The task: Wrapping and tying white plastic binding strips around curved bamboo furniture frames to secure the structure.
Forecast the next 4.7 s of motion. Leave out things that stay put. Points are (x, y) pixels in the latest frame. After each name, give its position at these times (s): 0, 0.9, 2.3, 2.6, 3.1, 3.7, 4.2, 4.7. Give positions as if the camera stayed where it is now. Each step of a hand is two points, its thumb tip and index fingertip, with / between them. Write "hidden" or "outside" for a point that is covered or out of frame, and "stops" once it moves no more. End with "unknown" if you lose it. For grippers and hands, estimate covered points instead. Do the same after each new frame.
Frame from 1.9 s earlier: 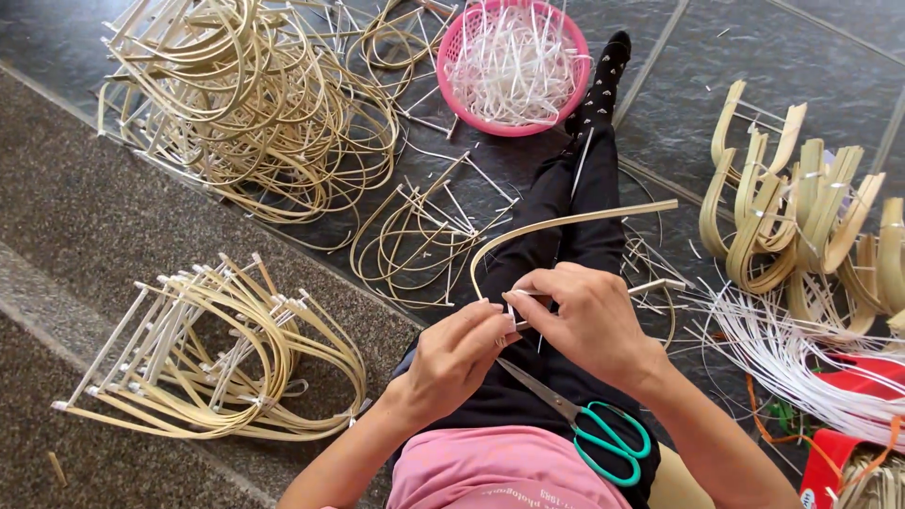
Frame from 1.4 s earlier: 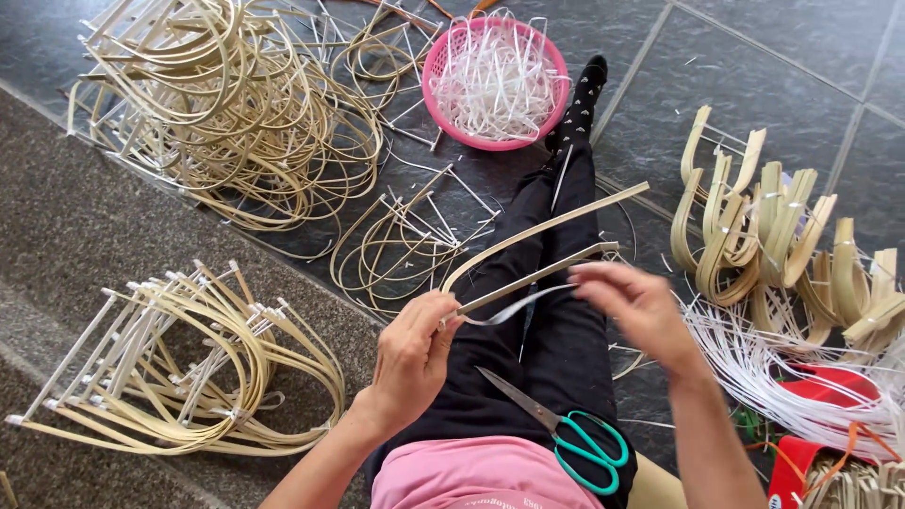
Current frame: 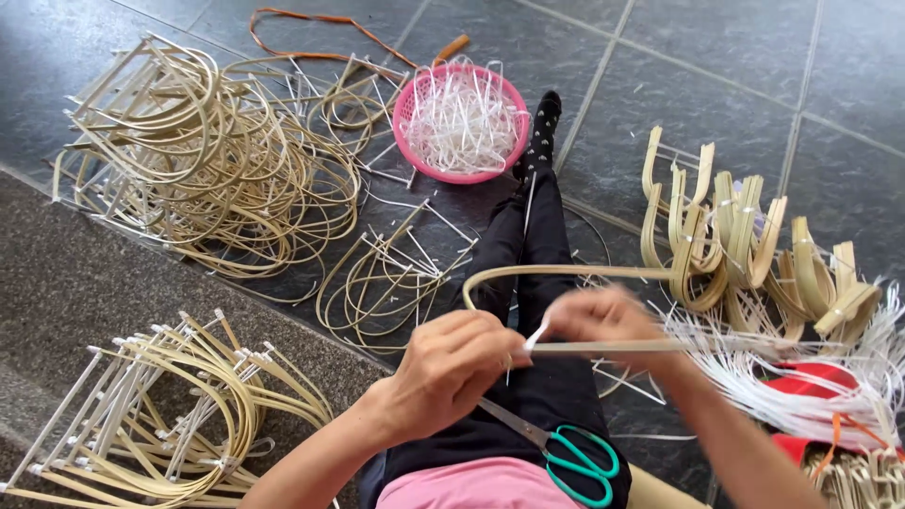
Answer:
curved bamboo frame with crossbar: (477, 279) (484, 272) (489, 276) (432, 258) (440, 273) (426, 274) (416, 271) (447, 277)
white plastic binding strip: (537, 334) (583, 308) (564, 336) (563, 394) (553, 396) (549, 388) (565, 413) (522, 379)
left hand: (508, 363)/(517, 349) (518, 393)/(536, 371) (510, 393)/(528, 379) (501, 344)/(512, 329) (492, 334)/(499, 318) (479, 374)/(474, 368) (498, 350)/(497, 345) (497, 362)/(496, 352)
right hand: (555, 327)/(549, 340) (619, 280)/(612, 288) (596, 300)/(590, 318) (606, 443)/(601, 447) (585, 481)/(590, 484) (567, 397)/(569, 419) (634, 480)/(621, 458) (537, 391)/(540, 416)

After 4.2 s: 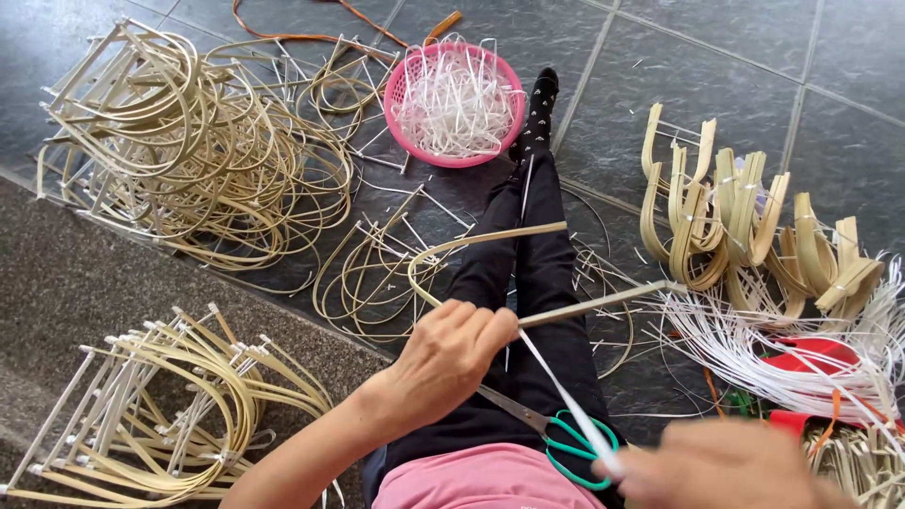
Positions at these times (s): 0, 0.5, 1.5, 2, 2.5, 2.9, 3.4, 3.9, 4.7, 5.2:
curved bamboo frame with crossbar: (420, 257) (451, 264) (492, 266) (509, 268) (473, 259) (525, 348) (450, 232) (476, 226) (431, 253) (446, 251)
white plastic binding strip: (571, 403) (526, 368) (553, 315) (582, 315) (551, 401) (569, 307) (585, 354) (598, 392) (493, 377) (539, 363)
left hand: (503, 338)/(503, 334) (502, 351)/(502, 341) (518, 357)/(527, 349) (534, 389)/(546, 369) (527, 328)/(531, 313) (537, 406)/(541, 394) (512, 356)/(524, 343) (534, 350)/(550, 328) (454, 313)/(460, 300) (475, 309)/(481, 295)
right hand: (642, 472)/(629, 449) (541, 380)/(544, 405) (583, 299)/(581, 325) (619, 279)/(609, 301) (600, 489)/(597, 492) (588, 258)/(583, 262) (642, 380)/(642, 385) (642, 440)/(642, 462) (538, 451)/(534, 464) (598, 375)/(597, 357)

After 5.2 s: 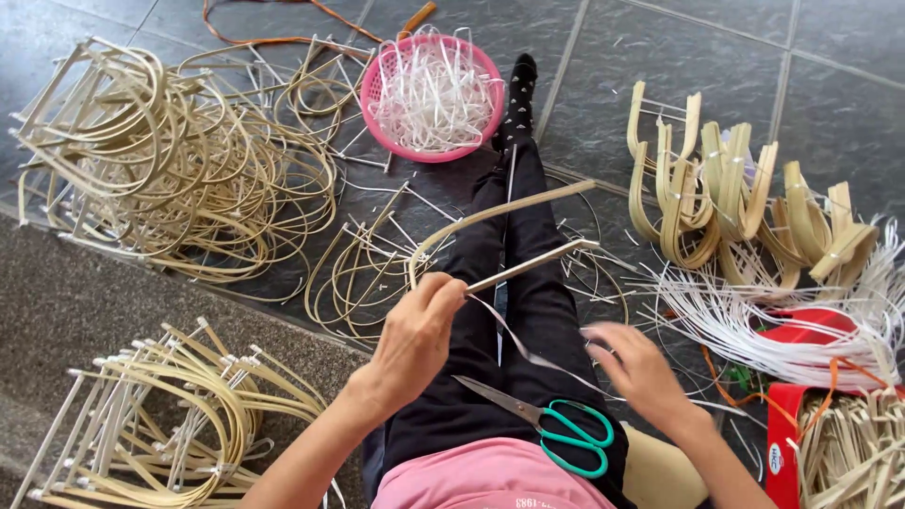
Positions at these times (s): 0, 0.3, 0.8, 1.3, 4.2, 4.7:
curved bamboo frame with crossbar: (423, 249) (441, 246) (446, 254) (484, 274) hidden hidden
white plastic binding strip: (527, 353) (499, 326) (511, 331) (545, 337) hidden hidden
left hand: (459, 304)/(463, 291) (471, 318)/(489, 280) (483, 335)/(500, 307) (514, 350)/(535, 325) unknown
right hand: (595, 356)/(594, 338) (520, 363)/(506, 346) (529, 346)/(525, 361) (555, 348)/(556, 364) unknown

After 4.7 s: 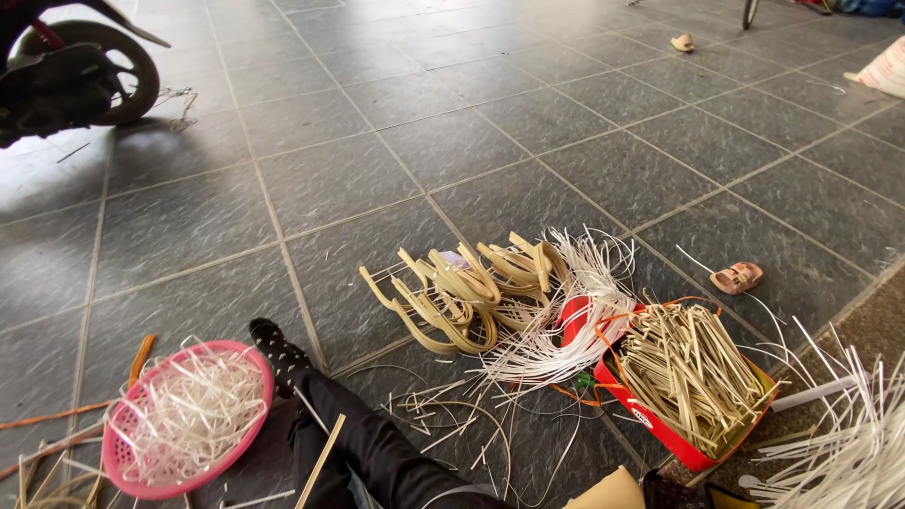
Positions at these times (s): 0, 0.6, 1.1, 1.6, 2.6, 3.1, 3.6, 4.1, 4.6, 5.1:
curved bamboo frame with crossbar: hidden outside outside outside outside outside outside (323, 456) (294, 463) (265, 467)
white plastic binding strip: hidden (418, 448) outside outside outside outside (416, 482) (392, 477) (362, 471) (358, 461)

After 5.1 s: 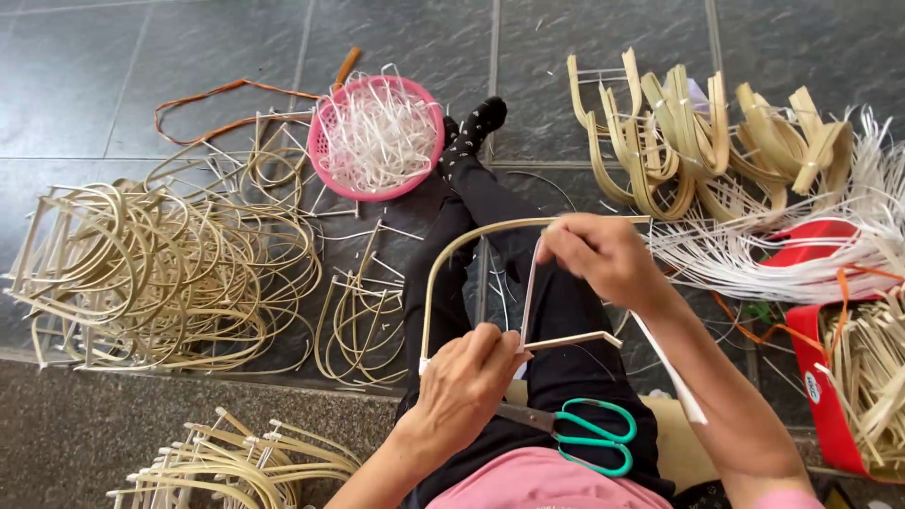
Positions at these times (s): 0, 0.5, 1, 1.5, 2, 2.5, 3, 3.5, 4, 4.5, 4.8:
curved bamboo frame with crossbar: (448, 250) (446, 251) (466, 245) (455, 247) (446, 245) (449, 252) (458, 257) (462, 254) (452, 257) (441, 257) (431, 263)
white plastic binding strip: (530, 290) (528, 295) (548, 305) (545, 300) (541, 299) (540, 304) (550, 307) (558, 303) (550, 305) (547, 310) (543, 382)
left hand: (519, 358)/(511, 339) (512, 360)/(513, 341) (521, 358)/(525, 338) (523, 358)/(526, 340) (521, 358)/(524, 339) (521, 364)/(528, 345) (539, 365)/(535, 352) (548, 362)/(546, 344) (543, 364)/(537, 349) (540, 368)/(530, 354) (514, 364)/(527, 326)
right hand: (551, 248)/(546, 271) (549, 254)/(541, 275) (571, 271)/(563, 293) (567, 272)/(559, 296) (562, 265)/(554, 292) (560, 264)/(553, 293) (565, 278)/(561, 305) (579, 258)/(570, 285) (569, 265)/(563, 293) (568, 270)/(561, 294) (559, 411)/(556, 431)

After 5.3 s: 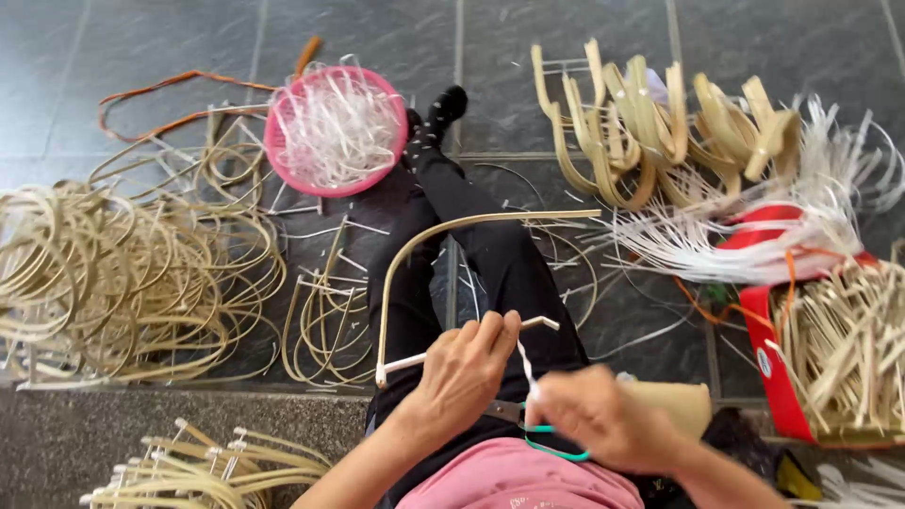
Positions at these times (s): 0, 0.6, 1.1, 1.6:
white plastic binding strip: (527, 370) (553, 335) (528, 290) (539, 365)
left hand: (501, 353)/(512, 315) (509, 339)/(512, 322) (512, 357)/(506, 352) (496, 355)/(509, 308)
right hand: (547, 402)/(550, 426) (646, 485)/(666, 487) (518, 330)/(517, 330) (526, 363)/(526, 372)

